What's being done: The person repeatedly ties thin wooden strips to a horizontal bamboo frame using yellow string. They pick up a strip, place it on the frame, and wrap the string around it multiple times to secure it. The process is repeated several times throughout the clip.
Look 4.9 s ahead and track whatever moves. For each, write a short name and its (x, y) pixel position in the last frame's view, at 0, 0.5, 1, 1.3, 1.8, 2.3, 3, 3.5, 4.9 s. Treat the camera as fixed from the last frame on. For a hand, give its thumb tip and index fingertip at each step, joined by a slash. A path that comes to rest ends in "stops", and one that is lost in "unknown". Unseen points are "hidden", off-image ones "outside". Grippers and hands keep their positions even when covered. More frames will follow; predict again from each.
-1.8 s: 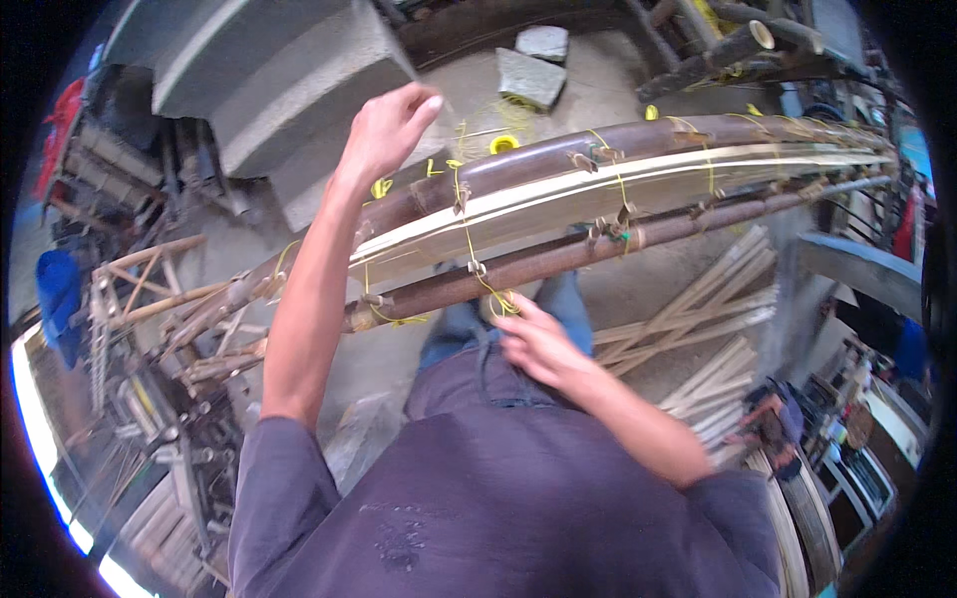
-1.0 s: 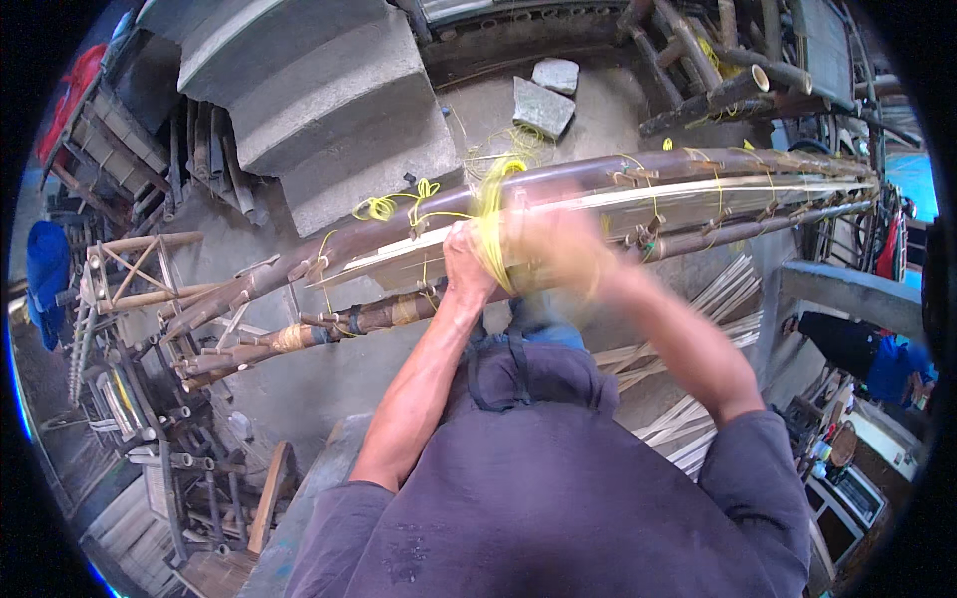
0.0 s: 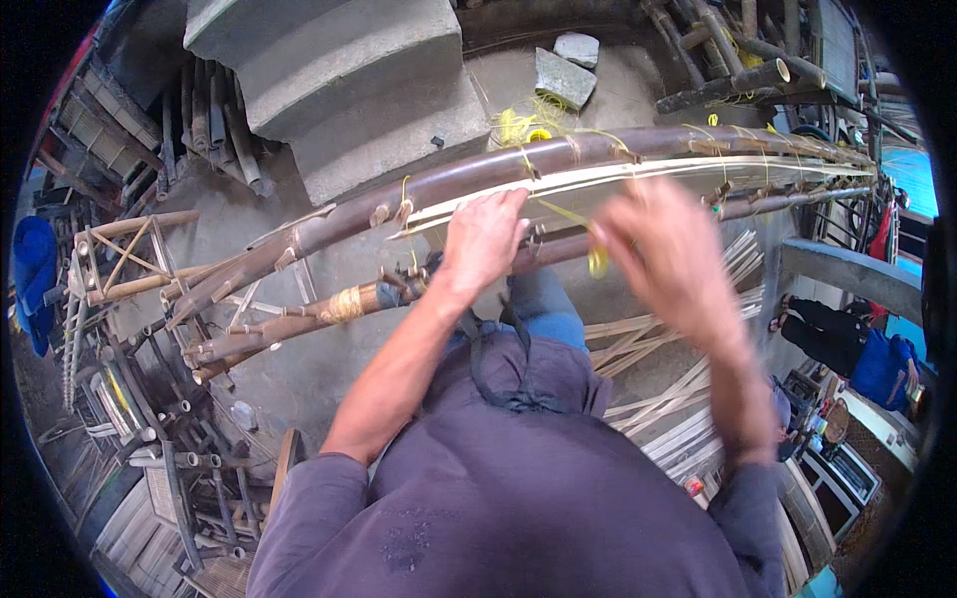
long pale bamboo strip: (688, 164) (700, 159) (709, 166) (709, 166) (693, 169) (672, 172) (675, 169) (672, 163) hidden
yellow string: (561, 212) (500, 153) (529, 201) (541, 211) (541, 211) (541, 211) (541, 211) (541, 211) hidden
yellow string: (405, 217) (405, 217) (405, 217) (405, 217) (405, 217) (432, 248) (380, 284) (412, 237) hidden
left hand: (521, 209)/(521, 195) (519, 202)/(515, 200) (516, 106)/(510, 122) (415, 108)/(418, 114) (344, 225)/(353, 223) (412, 244)/(412, 226) (409, 231)/(407, 230) (406, 129)/(393, 144) (682, 209)/(702, 193)
right hand: (572, 245)/(574, 248) (511, 184)/(521, 201) (495, 306)/(493, 294) (543, 174)/(540, 172) (575, 203)/(579, 198) (425, 325)/(426, 320) (384, 266)/(399, 271) (419, 316)/(412, 303) (586, 375)/(582, 376)

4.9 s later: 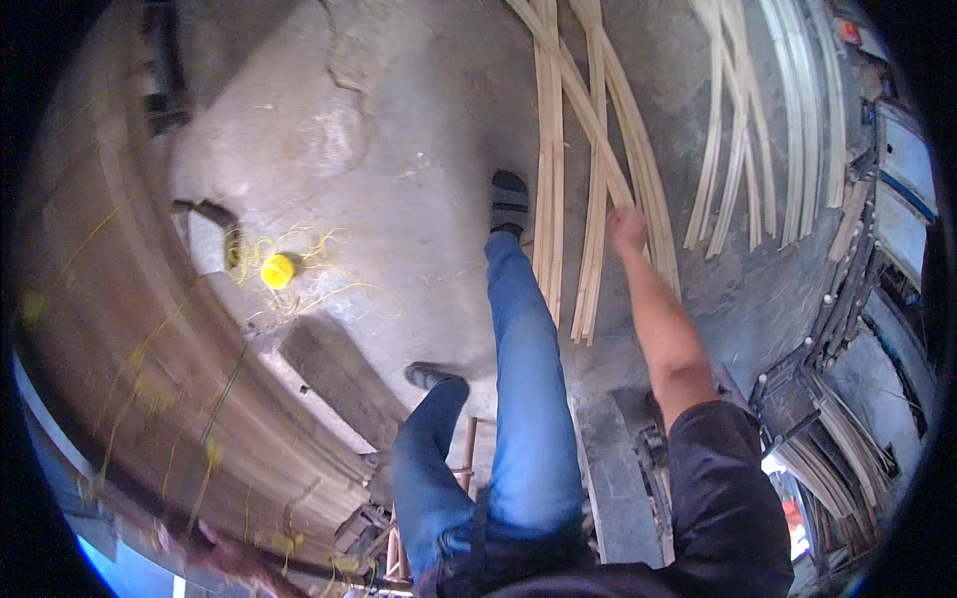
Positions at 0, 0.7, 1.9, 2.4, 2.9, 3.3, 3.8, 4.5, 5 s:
left hand: (206, 525)/(179, 526) (199, 524)/(168, 540) (527, 545)/(534, 518) (179, 579)/(162, 563) (252, 579)/(237, 572) unknown

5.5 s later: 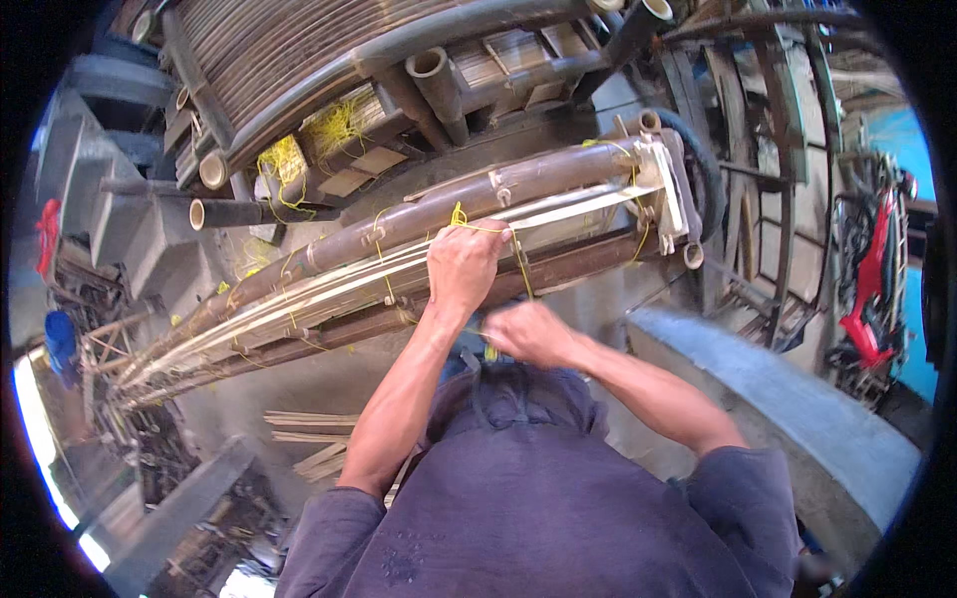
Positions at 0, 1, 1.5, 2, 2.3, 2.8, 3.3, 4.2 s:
long pale bamboo strip: (381, 262) (429, 246) (429, 246) (461, 237) (449, 249) (377, 265) (269, 313) (267, 301)
yellow string: (516, 251) (579, 205) stops
yellow string: (640, 206) (640, 206) (658, 245) (606, 184) (658, 228) (628, 179) (620, 196) (620, 196)
yellow string: (383, 269) (383, 269) (383, 269) (383, 269) (383, 269) (398, 290) (413, 311) (400, 261)
left hand: (505, 228)/(500, 233) (463, 119)/(451, 124) (585, 120)/(563, 115) (626, 204)/(622, 196) (607, 208)/(605, 202) (572, 112)/(565, 118) (382, 270)/(384, 260) (379, 172)/(374, 195)
right hand: (481, 338)/(494, 339) (609, 302)/(605, 292) (653, 328)/(645, 325) (587, 123)/(599, 119) (610, 270)/(621, 275) (593, 329)/(580, 303) (390, 354)/(401, 348) (390, 367)/(404, 365)

